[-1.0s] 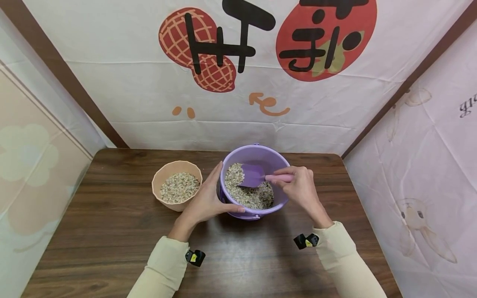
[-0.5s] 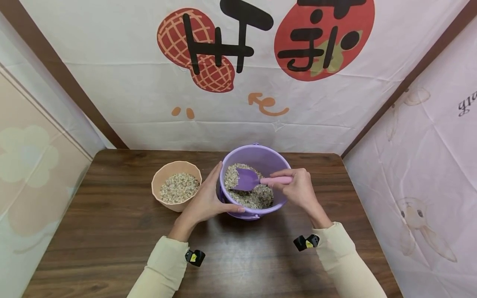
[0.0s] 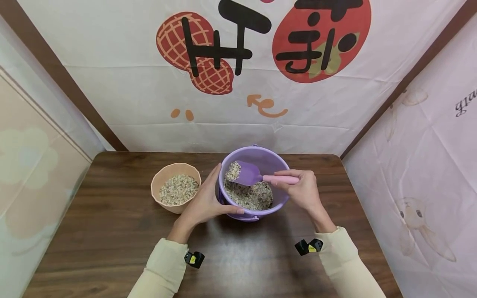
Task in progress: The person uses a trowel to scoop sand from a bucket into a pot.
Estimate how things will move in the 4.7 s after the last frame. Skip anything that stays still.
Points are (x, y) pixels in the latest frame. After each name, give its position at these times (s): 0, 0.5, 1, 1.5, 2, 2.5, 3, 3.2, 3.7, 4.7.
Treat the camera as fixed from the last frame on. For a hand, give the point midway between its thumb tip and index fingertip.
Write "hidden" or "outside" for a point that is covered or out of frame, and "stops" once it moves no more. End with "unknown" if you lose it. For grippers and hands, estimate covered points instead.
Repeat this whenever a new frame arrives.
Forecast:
purple trowel with pink handle: (259, 177) (263, 173) (236, 167) (218, 167) (215, 168) (216, 167) (259, 168) (267, 177) (267, 182) (264, 185)
left hand: (222, 183) (181, 180) (158, 185) unknown
right hand: (264, 178) (268, 175) (240, 166) (216, 165) (211, 165) (213, 166) (263, 169) (272, 176) (270, 181) (263, 183)

